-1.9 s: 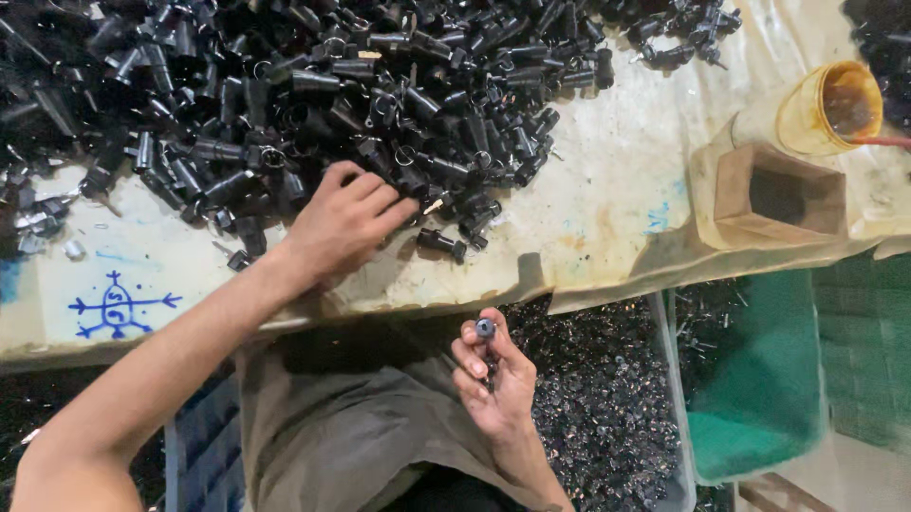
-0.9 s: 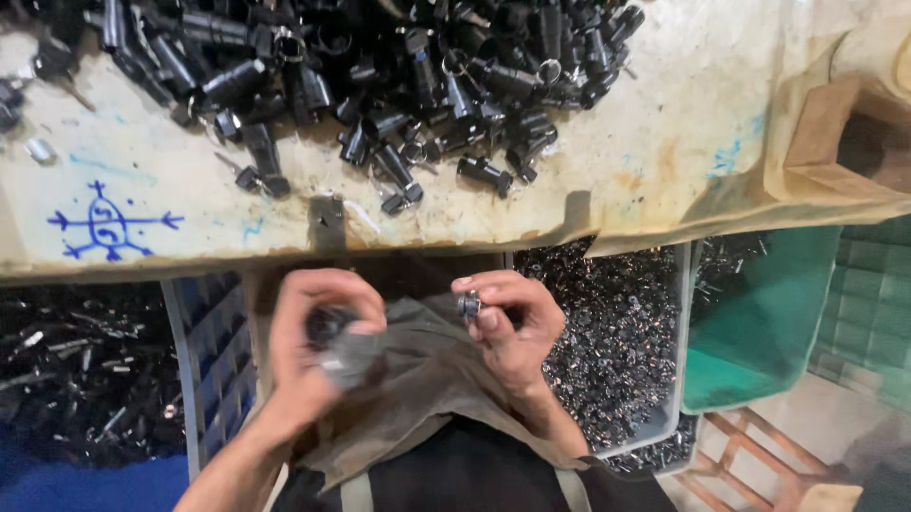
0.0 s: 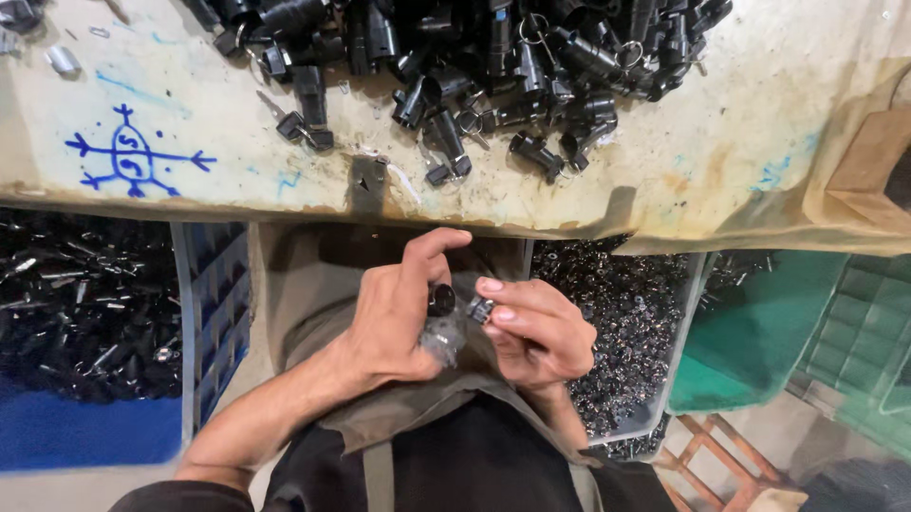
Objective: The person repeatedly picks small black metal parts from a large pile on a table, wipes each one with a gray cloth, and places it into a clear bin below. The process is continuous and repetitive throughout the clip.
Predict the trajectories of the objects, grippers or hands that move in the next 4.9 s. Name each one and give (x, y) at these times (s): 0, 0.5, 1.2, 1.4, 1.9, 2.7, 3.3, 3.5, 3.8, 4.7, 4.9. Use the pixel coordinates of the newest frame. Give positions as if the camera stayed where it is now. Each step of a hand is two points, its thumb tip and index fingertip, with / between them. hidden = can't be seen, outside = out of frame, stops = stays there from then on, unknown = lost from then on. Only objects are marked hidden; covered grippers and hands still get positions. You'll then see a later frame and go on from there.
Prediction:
black lock barrel with keys: hidden hidden (309, 68) (287, 93) (429, 285) hidden hidden hidden hidden hidden hidden
small round black switch insert: hidden hidden (490, 260) (494, 269) (495, 305) hidden hidden hidden hidden hidden hidden
left hand: (449, 330)/(450, 235) (418, 358)/(470, 242) (308, 100)/(288, 57) (291, 112)/(277, 40) (455, 310)/(445, 266) (413, 370)/(462, 266) (365, 355)/(398, 248) (224, 324)/(170, 240) (479, 196)/(518, 141) (651, 46)/(655, 39) (607, 88)/(636, 50)
right hand: (485, 322)/(503, 309) (451, 330)/(437, 313) (518, 269)/(480, 236) (514, 280)/(500, 244) (491, 325)/(509, 296) (428, 347)/(432, 332) (421, 341)/(407, 325) (472, 290)/(466, 275) (481, 294)/(445, 302) (521, 272)/(501, 277) (535, 274)/(524, 256)

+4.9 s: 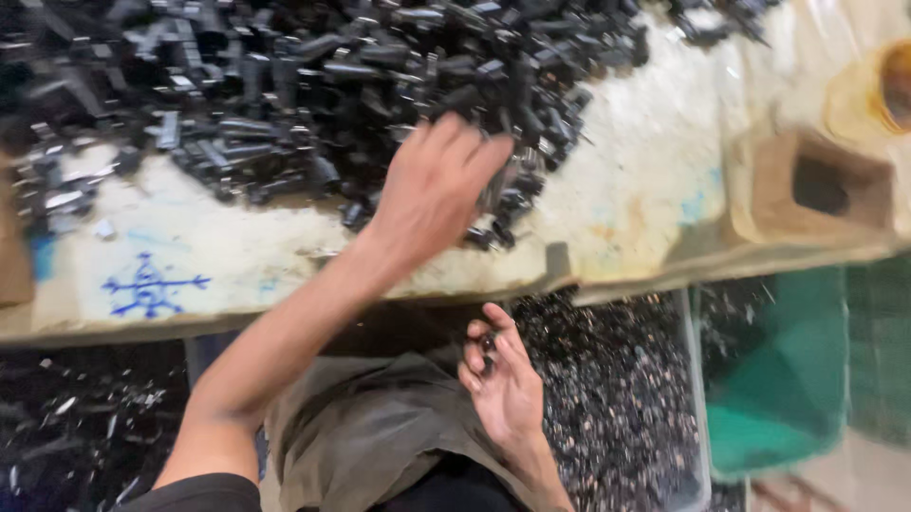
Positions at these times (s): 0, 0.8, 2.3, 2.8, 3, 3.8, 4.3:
black lock barrel with keys: hidden (344, 260) (318, 420) hidden hidden hidden hidden
black lock barrel with keys: hidden hidden (386, 238) (387, 240) (387, 241) (414, 377) hidden
small round black switch insert: hidden hidden hidden (480, 353) (499, 353) (438, 373) hidden
left hand: (491, 177)/(499, 149) (349, 253)/(340, 221) (336, 432)/(325, 336) (384, 243)/(399, 224) (388, 247)/(391, 223) (412, 403)/(421, 311) (415, 436)/(435, 325)
right hand: (500, 336)/(488, 322) (502, 344)/(479, 316) (443, 375)/(435, 349) (502, 353)/(464, 343) (522, 344)/(480, 341) (454, 383)/(466, 367) (431, 403)/(426, 389)

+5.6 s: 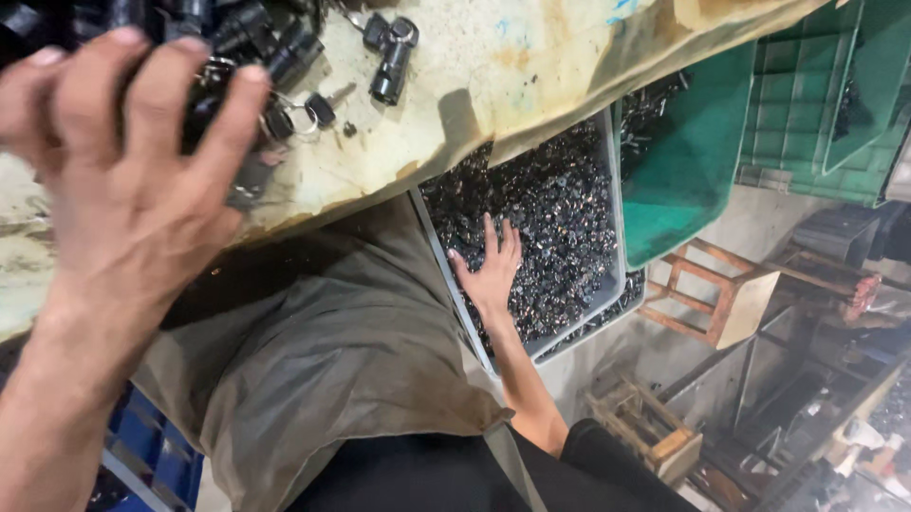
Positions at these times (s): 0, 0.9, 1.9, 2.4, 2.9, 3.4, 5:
black lock barrel with keys: (204, 119) (254, 331) (311, 336) (340, 317) hidden hidden hidden
handful of small black switch inserts: hidden (541, 220) (568, 199) (460, 242) (411, 250) (355, 260) (324, 244)
left hand: (210, 132)/(258, 71) (315, 350)/(268, 299) (347, 336)/(330, 311) (367, 321)/(352, 290) (350, 375)/(352, 252) (26, 441)/outside unknown
right hand: (443, 232)/(485, 190) (556, 191)/(551, 167) (585, 173)/(581, 156) (480, 229)/(463, 211) (358, 335)/(352, 325) (363, 247)/(337, 233) (336, 223)/(289, 193)

